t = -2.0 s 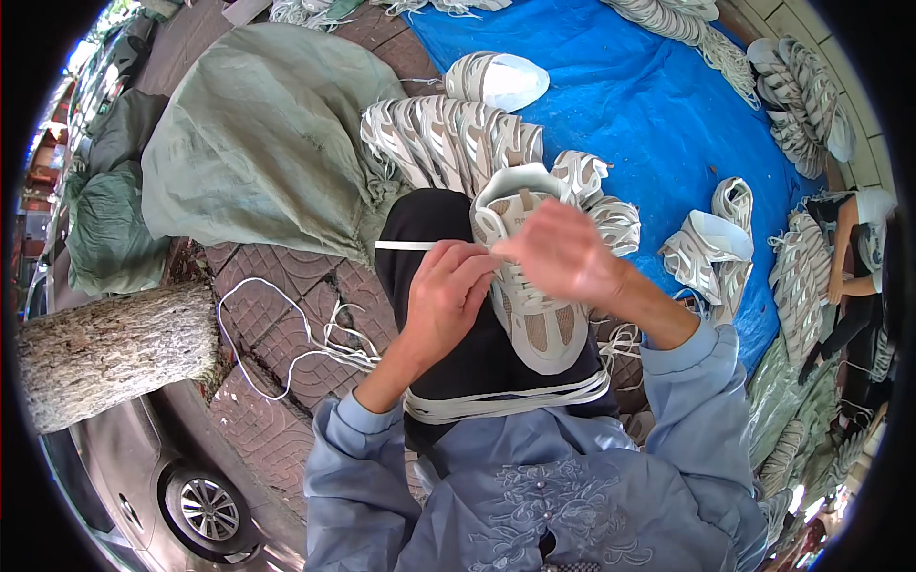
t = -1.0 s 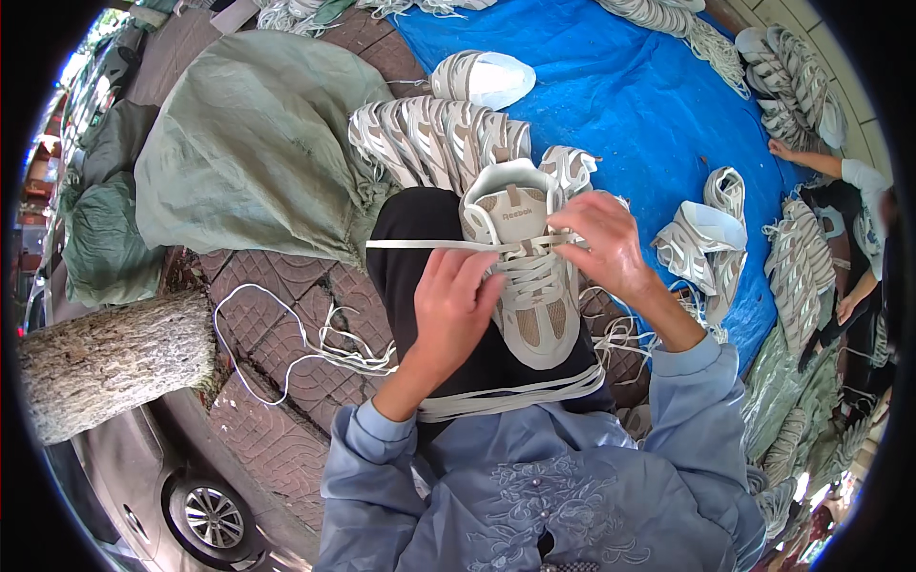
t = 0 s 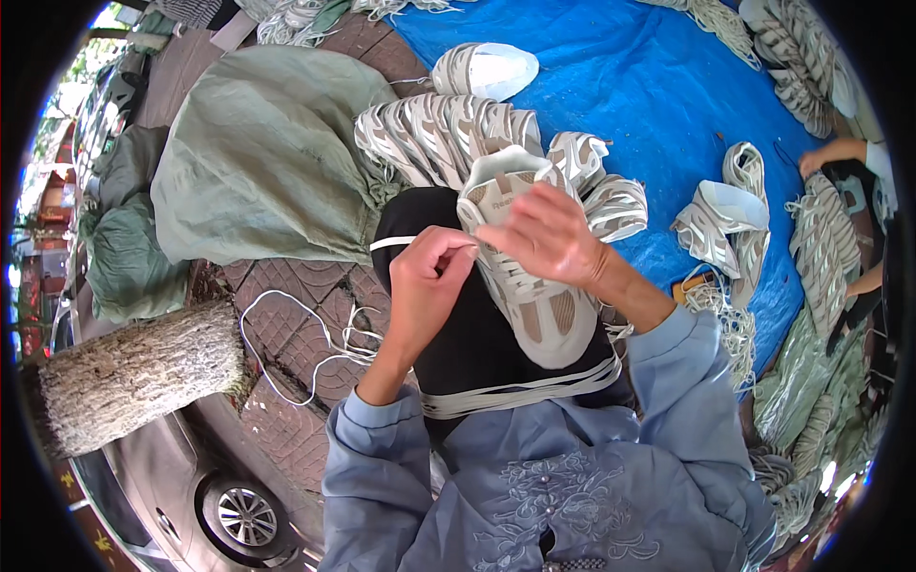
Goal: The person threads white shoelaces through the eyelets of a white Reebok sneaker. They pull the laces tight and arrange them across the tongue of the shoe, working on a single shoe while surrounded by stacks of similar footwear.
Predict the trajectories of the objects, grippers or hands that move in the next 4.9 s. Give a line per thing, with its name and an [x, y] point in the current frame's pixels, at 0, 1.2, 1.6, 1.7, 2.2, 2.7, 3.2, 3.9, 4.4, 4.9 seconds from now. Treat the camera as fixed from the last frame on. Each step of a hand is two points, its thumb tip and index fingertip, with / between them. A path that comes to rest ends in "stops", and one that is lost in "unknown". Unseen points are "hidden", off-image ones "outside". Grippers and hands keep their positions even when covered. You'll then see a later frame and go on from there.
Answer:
left hand: [469, 250]/[471, 246] [506, 268]/[500, 268] [504, 257]/[509, 265] [506, 260]/[511, 262] [489, 251]/[490, 253] [483, 279]/[481, 276] [499, 264]/[508, 248] [485, 243]/[487, 234] [469, 239]/[468, 239] [399, 250]/[399, 247]
right hand: [508, 239]/[488, 228] [560, 239]/[546, 223] [535, 233]/[519, 223] [535, 233]/[516, 220] [554, 227]/[553, 222] [542, 242]/[540, 237] [566, 223]/[572, 222] [609, 144]/[612, 149] [549, 230]/[536, 226] [556, 223]/[542, 215]

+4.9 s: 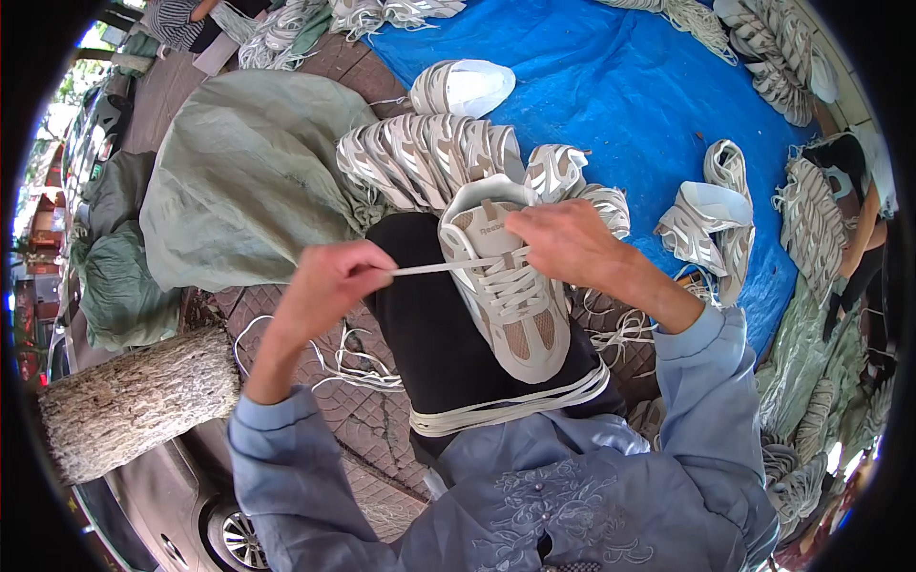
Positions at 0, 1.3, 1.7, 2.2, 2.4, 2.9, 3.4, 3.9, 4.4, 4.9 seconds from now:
white shoelace: [508, 279] [511, 271] [508, 275] [505, 286] [505, 282] [503, 300] [501, 310] [494, 305] [509, 296] [509, 304]
left hand: [384, 274]/[384, 271] [312, 273]/[309, 270] [201, 261]/[207, 251] [155, 327]/[158, 319] [196, 283]/[202, 273] [454, 281]/[453, 277] [475, 301]/[469, 280] [466, 283]/[457, 285] [491, 257]/[487, 256] [509, 256]/[505, 256]
right hand: [538, 239]/[523, 232] [613, 186]/[617, 189] [702, 134]/[691, 125] [793, 145]/[790, 141] [684, 127]/[675, 114] [494, 288]/[488, 287] [494, 305]/[490, 304] [519, 294]/[516, 286] [536, 267]/[543, 265] [535, 269]/[541, 265]

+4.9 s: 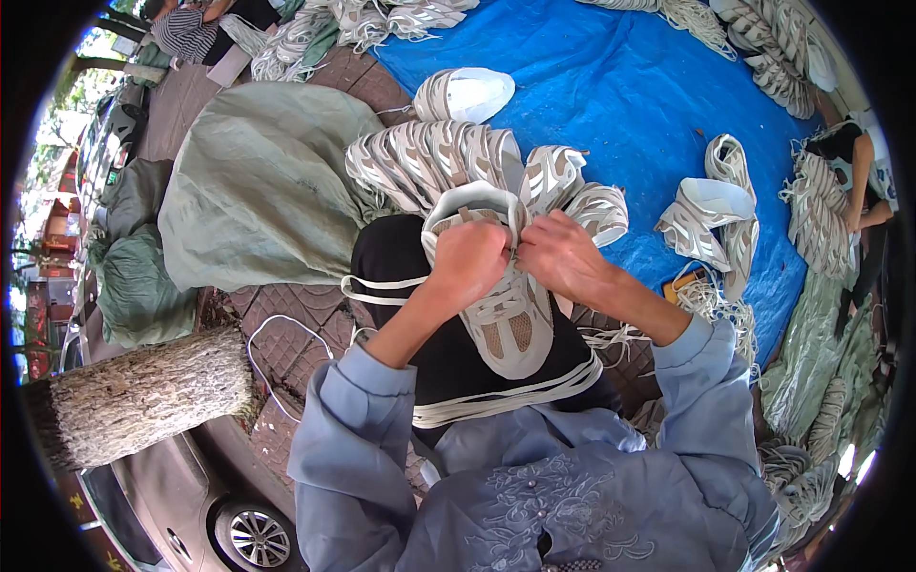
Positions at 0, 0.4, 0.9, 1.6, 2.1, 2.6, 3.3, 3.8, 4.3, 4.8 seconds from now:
white shoelace: [499, 296] [474, 283] [479, 275] [487, 272] [486, 277] [498, 272] [489, 277] [494, 274] [490, 276] [483, 274]
left hand: [498, 250]/[495, 250] [416, 270]/[422, 274] [239, 266]/[241, 257] [240, 241]/[241, 232] [443, 274]/[445, 266] [468, 267]/[463, 267] [461, 266]/[458, 263] [462, 259]/[460, 248] [439, 255]/[441, 236] [403, 276]/[407, 263]
right hand: [524, 262]/[529, 259] [508, 280]/[511, 266] [656, 103]/[642, 108] [688, 120]/[677, 113] [520, 254]/[522, 256] [567, 234]/[561, 232] [514, 241]/[526, 247] [522, 243]/[531, 249] [520, 249]/[527, 245] [513, 254]/[520, 251]

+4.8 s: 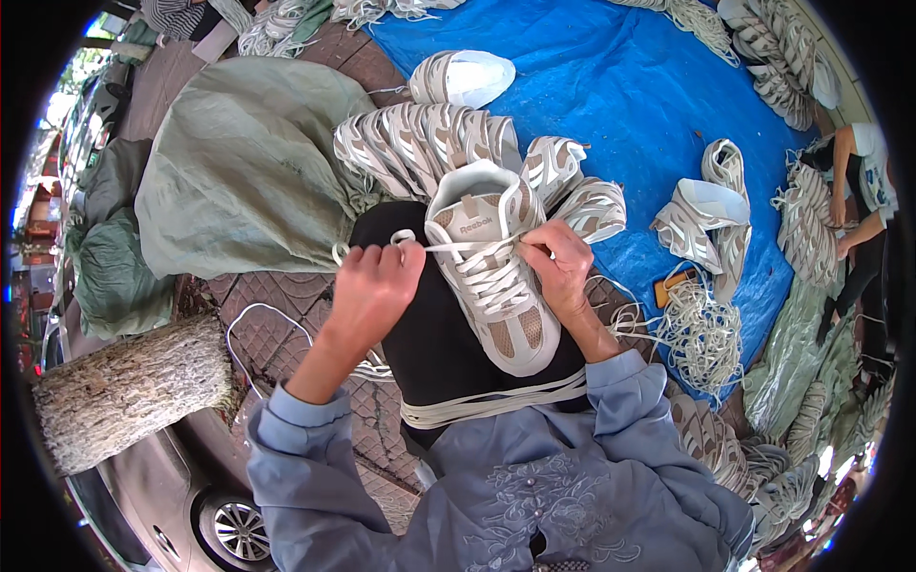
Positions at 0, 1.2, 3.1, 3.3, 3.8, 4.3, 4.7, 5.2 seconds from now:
white and beige Reebok sneaker: [494, 267] [517, 263] [492, 266] [489, 269] stops
white shoelace: [491, 269] [496, 269] [497, 277] [496, 278] [496, 289] [497, 282] stops
left hand: [404, 268]/[410, 254] [177, 289]/[181, 278] [452, 265]/[449, 262] [464, 259]/[461, 256] [486, 239]/[485, 240] [499, 237]/[504, 236] [501, 235]/[503, 235] [449, 277]/[452, 285]
right hand: [521, 248]/[529, 245] [820, 114]/[814, 103] [552, 235]/[546, 231] [535, 244]/[534, 236] [521, 248]/[527, 248] [523, 237]/[531, 238] [527, 239]/[533, 234] [527, 244]/[530, 237]

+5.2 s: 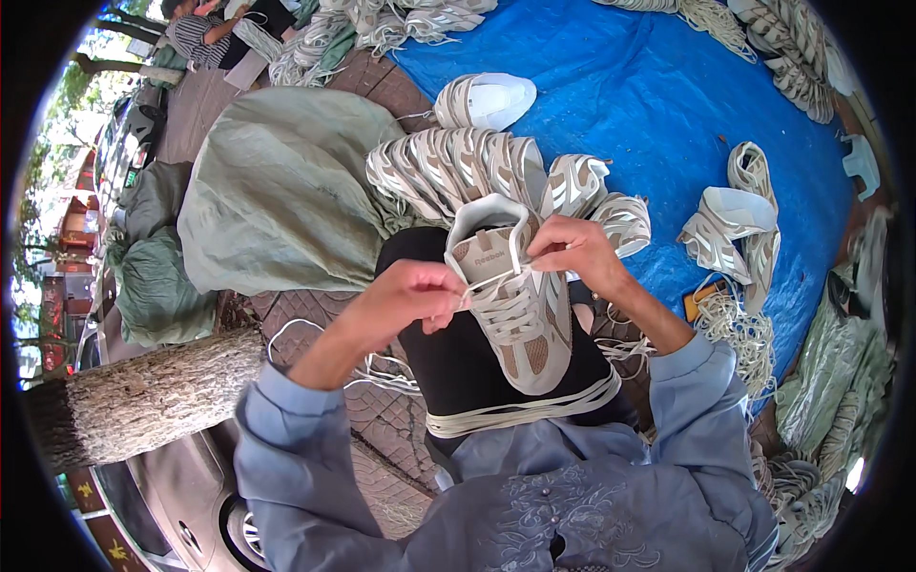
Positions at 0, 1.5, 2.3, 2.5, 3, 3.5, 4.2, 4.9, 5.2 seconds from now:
white and beige Reebok sneaker: [514, 293] [532, 286] [537, 288] [534, 288] [531, 290] [528, 290] [529, 288] [520, 292] [520, 292]
white shoelace: [504, 300] [500, 289] [491, 301] [495, 305] [505, 312] [499, 316] [497, 320] [508, 296] [510, 298]
left hand: [460, 300]/[464, 307] [281, 271]/[280, 259] [388, 258]/[393, 251] [461, 280]/[459, 278] [466, 291]/[466, 282] [456, 288]/[457, 280] [476, 297]/[472, 280] [472, 272]/[467, 274] [492, 246]/[489, 248]
right hand: [538, 266]/[542, 259] [765, 108]/[743, 100] [508, 310]/[501, 301] [505, 313]/[501, 305] [498, 300]/[496, 288] [487, 314]/[484, 306] [491, 319]/[490, 311] [559, 267]/[555, 262] [542, 256]/[542, 252]

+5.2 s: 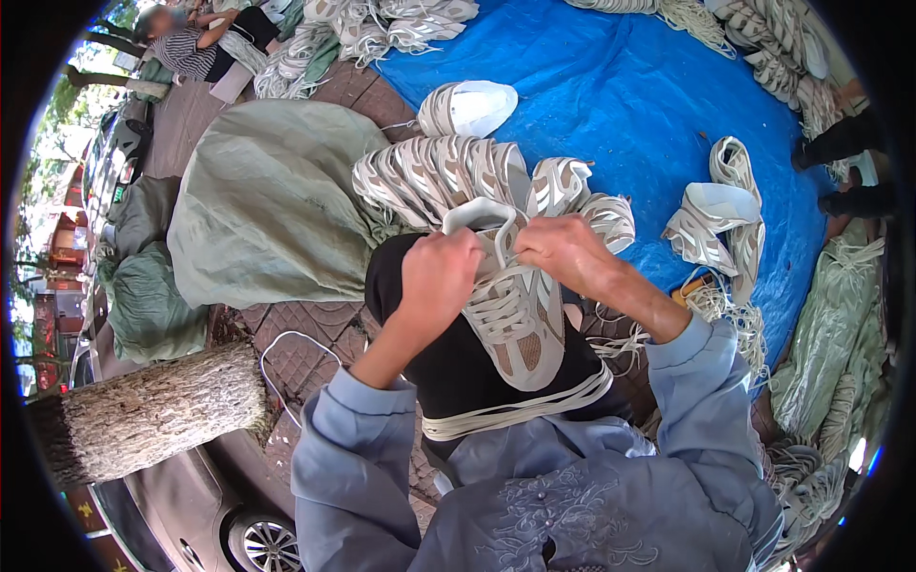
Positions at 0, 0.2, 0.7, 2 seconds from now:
white shoelace: [498, 300] [497, 304] [499, 309] [486, 286]
left hand: [478, 249]/[475, 251] [491, 253]/[491, 256] [495, 259]/[503, 256] [339, 201]/[339, 190]

